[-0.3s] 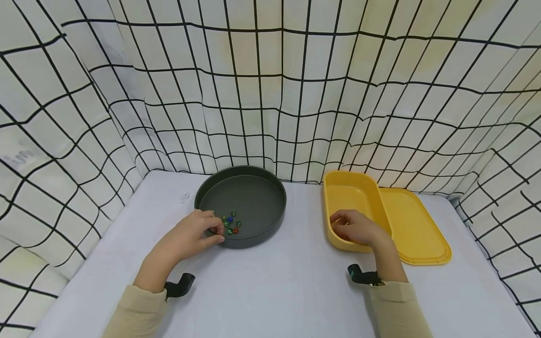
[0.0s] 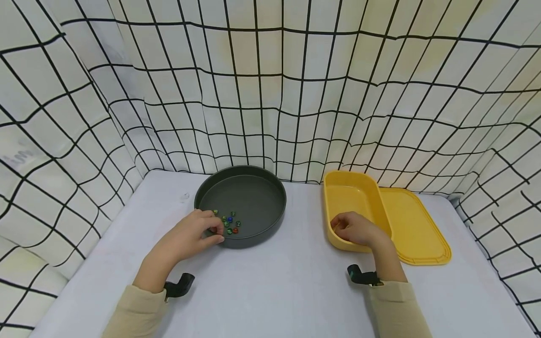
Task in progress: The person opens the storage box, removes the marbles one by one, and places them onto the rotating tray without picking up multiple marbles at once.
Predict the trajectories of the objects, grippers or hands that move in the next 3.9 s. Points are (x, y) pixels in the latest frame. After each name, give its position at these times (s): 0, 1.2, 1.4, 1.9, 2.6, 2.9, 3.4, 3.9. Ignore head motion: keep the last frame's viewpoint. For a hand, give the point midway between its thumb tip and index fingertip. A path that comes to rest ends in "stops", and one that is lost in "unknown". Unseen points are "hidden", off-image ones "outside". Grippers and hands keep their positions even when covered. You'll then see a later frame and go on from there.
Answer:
dark glass marble: hidden hidden hidden hidden (322, 211) (316, 211) (301, 214) (272, 204)
right hand: (324, 230) (323, 223) (325, 218) (323, 212) (311, 208) (306, 209) (291, 211) (261, 202)

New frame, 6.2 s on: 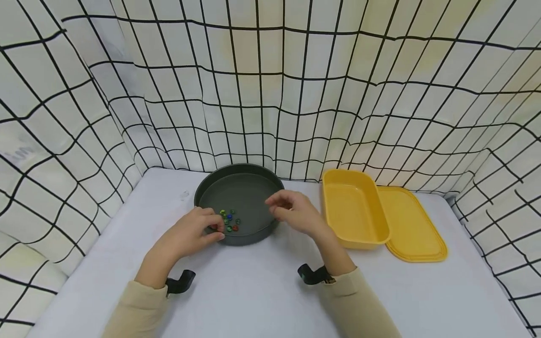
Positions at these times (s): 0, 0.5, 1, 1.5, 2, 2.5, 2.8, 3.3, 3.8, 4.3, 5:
small glass marble: hidden hidden hidden hidden hidden hidden hidden hidden (330, 215) (322, 205) (279, 218)
right hand: (260, 207) (312, 197) (325, 204) (324, 217) (322, 227) (323, 230) (334, 231) (326, 229) (319, 214) (311, 206) (270, 217)

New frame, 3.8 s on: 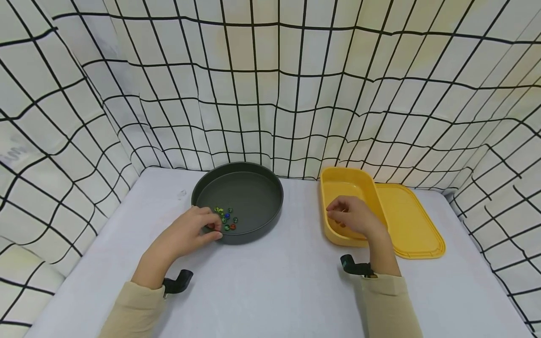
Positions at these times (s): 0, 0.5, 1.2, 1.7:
small glass marble: (328, 213) (320, 204) (277, 217) (241, 216)
right hand: (317, 213) (308, 204) (267, 216) (232, 216)

